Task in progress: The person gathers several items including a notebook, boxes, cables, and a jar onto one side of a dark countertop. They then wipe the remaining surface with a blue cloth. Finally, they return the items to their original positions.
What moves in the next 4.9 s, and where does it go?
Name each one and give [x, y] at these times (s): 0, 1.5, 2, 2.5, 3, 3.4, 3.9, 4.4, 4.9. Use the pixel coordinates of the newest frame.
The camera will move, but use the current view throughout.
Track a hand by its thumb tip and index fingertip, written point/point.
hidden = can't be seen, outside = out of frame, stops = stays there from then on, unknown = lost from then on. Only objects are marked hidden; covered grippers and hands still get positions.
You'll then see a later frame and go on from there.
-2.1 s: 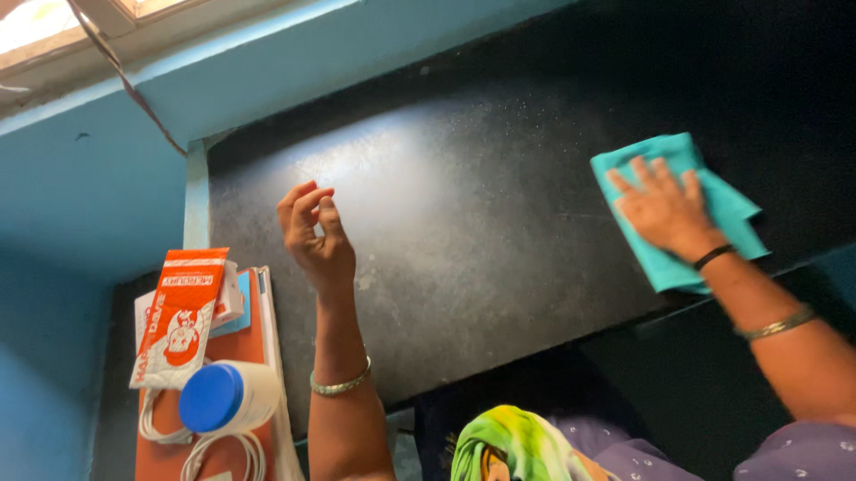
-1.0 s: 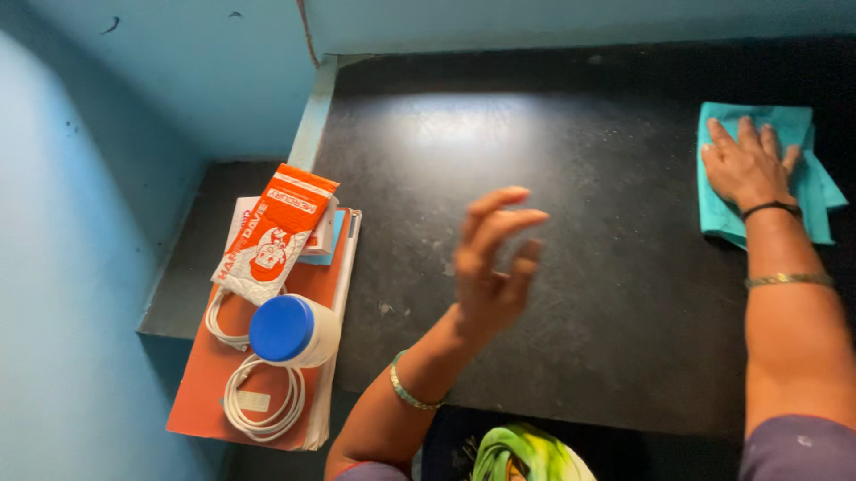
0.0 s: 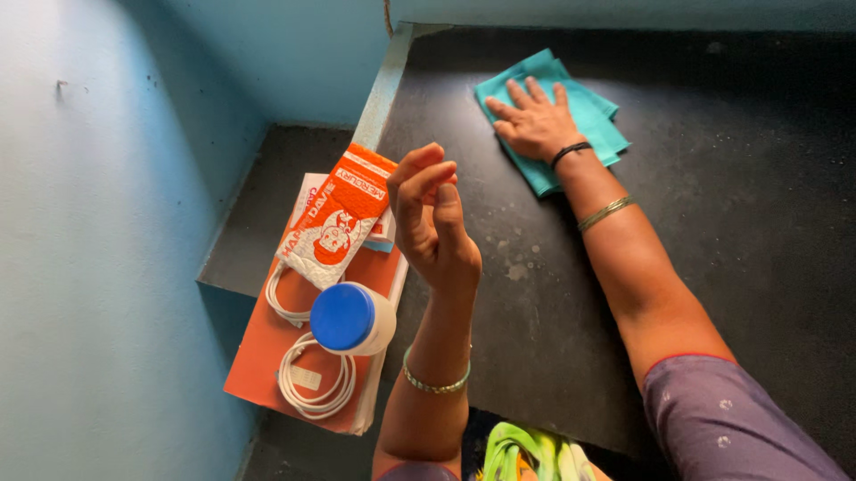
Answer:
teal cloth: [548, 123] [596, 366] [546, 278] [753, 148] outside outside [700, 392] [774, 440] [823, 418]
left hand: [448, 188]/[451, 170] [459, 171]/[469, 163] [466, 173]/[477, 166] [480, 174]/[488, 168] [481, 176]/[491, 172] [484, 180]/[497, 176] [488, 184]/[499, 182] [485, 187]/[495, 182] [553, 220]/[557, 217]
right hand: [500, 123]/[490, 97] [543, 386]/[511, 353] [487, 305]/[464, 279] [694, 130]/[695, 101] outside outside [627, 377]/[618, 329] [692, 417]/[680, 364] [741, 379]/[743, 331]

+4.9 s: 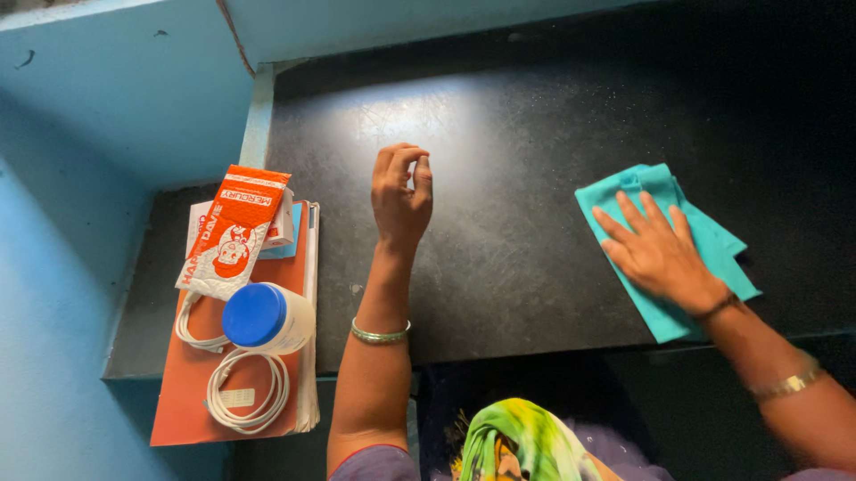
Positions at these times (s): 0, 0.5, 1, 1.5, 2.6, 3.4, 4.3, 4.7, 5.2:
teal cloth: [665, 249] [669, 192] [658, 118] [538, 65] [391, 157] [423, 299] [499, 192] [535, 120] [564, 197]
left hand: [422, 157]/[425, 155] [528, 223]/[529, 214] [555, 240]/[557, 232] [526, 195]/[525, 172] [501, 173]/[496, 149] [407, 153]/[403, 138] [507, 195]/[489, 157] [543, 121]/[525, 90] [570, 202]/[556, 159]
right hand: [609, 245]/[599, 211] [627, 218]/[623, 187] [617, 116]/[619, 90] [499, 66]/[500, 43] [361, 179]/[344, 157] [401, 333]/[372, 313] [536, 226]/[518, 194] [562, 148]/[547, 122] [597, 240]/[581, 204]

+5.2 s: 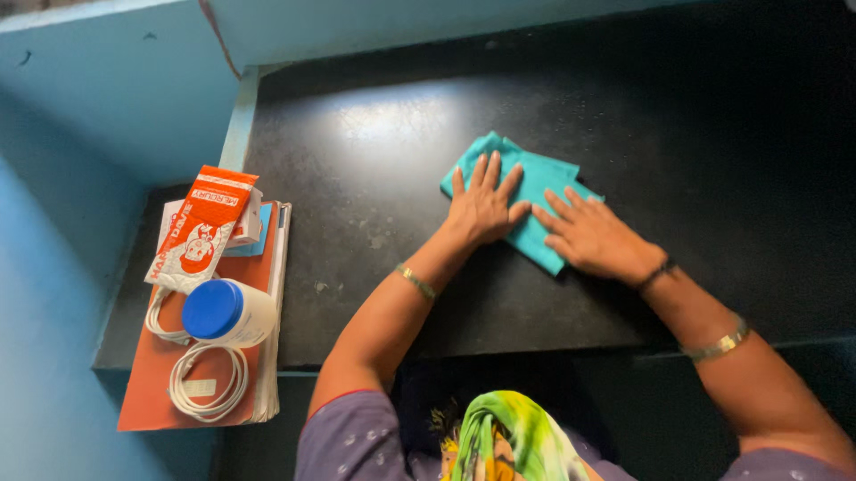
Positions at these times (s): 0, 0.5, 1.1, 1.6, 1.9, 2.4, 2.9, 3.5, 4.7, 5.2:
teal cloth: [522, 200] [644, 262] [652, 139] [551, 81] [488, 75] [400, 96] [368, 155] [359, 265] [448, 187] [606, 98]
left hand: [527, 205]/[516, 164] [648, 280]/[653, 226] [654, 150]/[661, 112] [557, 94]/[555, 61] [496, 90]/[491, 58] [407, 105]/[402, 82] [383, 157]/[371, 132] [381, 262]/[363, 227] [435, 285]/[404, 241] [426, 288]/[398, 246]
right hand: [549, 242]/[537, 208] [657, 320]/[654, 276] [658, 184]/[662, 157] [564, 119]/[563, 94] [506, 113]/[501, 88] [428, 133]/[419, 109] [408, 184]/[394, 159] [414, 293]/[390, 261] [431, 224]/[416, 195] [563, 112]/[570, 85]

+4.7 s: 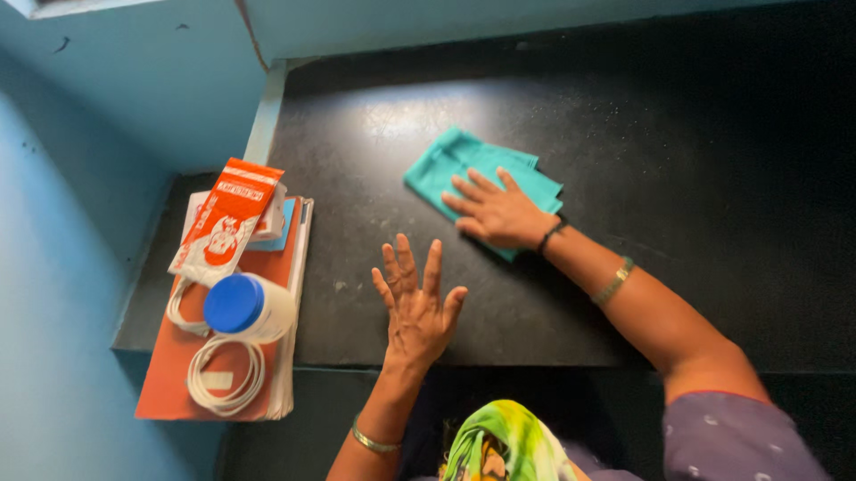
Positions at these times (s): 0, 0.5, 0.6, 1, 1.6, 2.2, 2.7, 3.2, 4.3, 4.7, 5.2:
teal cloth: [484, 190] [648, 101] [703, 112] [797, 179] [611, 311] [854, 276] outside hidden outside stops
white jar with blue lid: [250, 307] [250, 307] [250, 307] [250, 307] [250, 307] [250, 307] [250, 307] [250, 307] [586, 256] [769, 153] [799, 134]
left hand: [464, 290]/[434, 244] [455, 292]/[428, 248] [454, 292]/[425, 247] [462, 290]/[432, 242] [458, 289]/[428, 242] [458, 293]/[430, 245] [464, 295]/[440, 248] [442, 303]/[420, 274] [586, 275]/[569, 199] [610, 266]/[614, 205] [613, 265]/[614, 219]
right hand: [459, 226]/[445, 195] [599, 115]/[608, 87] [651, 116]/[663, 91] [733, 182]/[749, 150] [559, 349]/[547, 306] [785, 285]/[800, 251] outside [660, 279]/[664, 251] [569, 283]/[580, 209] [745, 164]/[800, 103] [783, 149]/[839, 89]

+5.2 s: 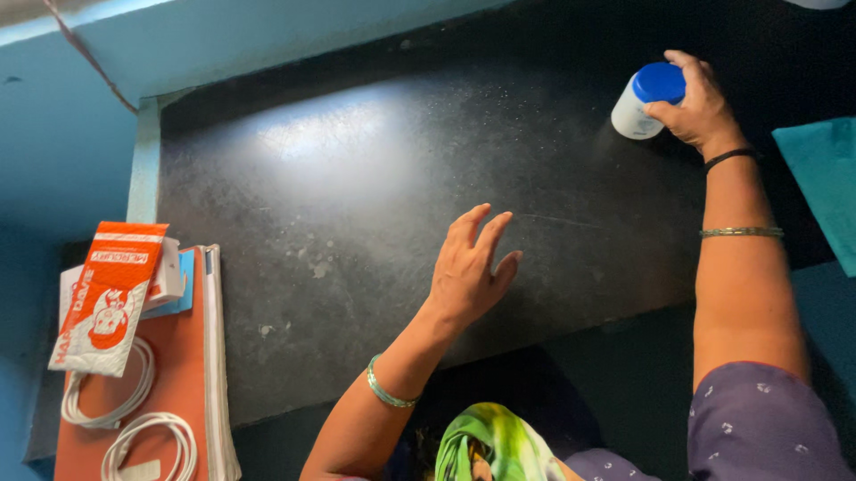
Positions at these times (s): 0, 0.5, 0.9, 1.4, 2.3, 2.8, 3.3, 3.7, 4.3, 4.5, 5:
orange and white packet: [110, 297] [110, 297] [110, 297] [104, 291] [471, 234] [575, 173] [587, 146] [592, 133] stops
white cable box: [163, 275] [163, 275] [163, 275] [163, 275] [163, 275] [163, 275] [163, 275] [163, 275] [163, 275] [163, 275] [126, 269]
left hand: [515, 255]/[504, 213] [452, 236]/[432, 213] [167, 332]/[111, 332] [141, 344]/[109, 336] [518, 309]/[521, 292] [481, 282]/[476, 270] [485, 288]/[481, 277] [487, 292]/[483, 279] [480, 283]/[473, 273] [417, 277]/[403, 269] [223, 254]/[166, 221]
right hand: [646, 113]/[676, 54] [537, 255]/[528, 218] [516, 276]/[508, 246] [515, 276]/[508, 248] [515, 262]/[506, 227] [618, 188]/[618, 164] [560, 223]/[567, 190] [561, 207]/[570, 173] [555, 223]/[558, 186] [543, 255]/[540, 217] [545, 251]/[552, 230]

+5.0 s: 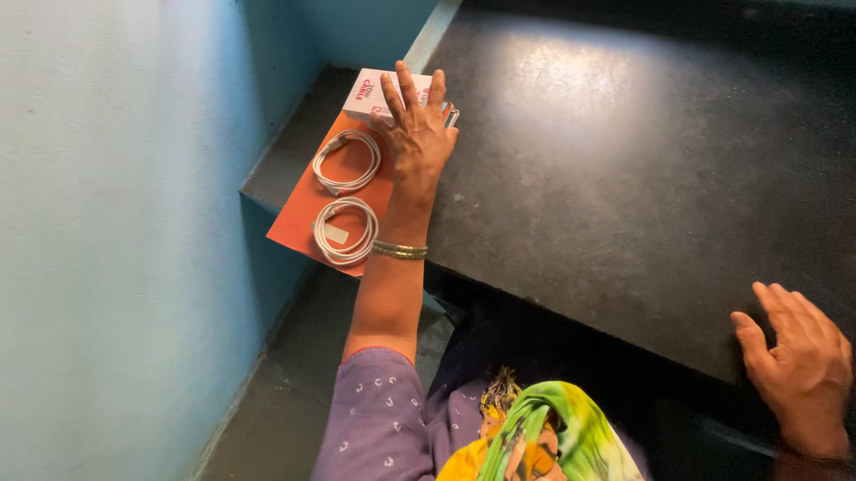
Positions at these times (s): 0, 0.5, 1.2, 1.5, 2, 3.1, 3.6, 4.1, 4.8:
white cable box: [391, 96] [539, 93] [827, 227] [828, 223] [840, 218] [846, 217] [846, 217] [846, 217] hidden
small light blue box: [420, 132] [420, 132] [420, 132] [420, 132] [420, 132] [422, 115] [724, 192] [769, 200] [751, 176]
left hand: [451, 130]/[434, 76] [536, 149]/[546, 120] [739, 259]/[773, 215] [680, 218]/[686, 188] [668, 202]/[669, 181] [430, 131]/[406, 78] [678, 213]/[750, 154] [724, 222]/[806, 161] [373, 125]/[367, 113]
right hand: [744, 321]/[770, 308] [751, 331]/[769, 309] [786, 341]/[805, 317] [732, 281]/[766, 249] [744, 278]/[779, 246] [700, 311]/[716, 281] [710, 323]/[727, 296] [710, 325]/[724, 298] [711, 311]/[723, 297]

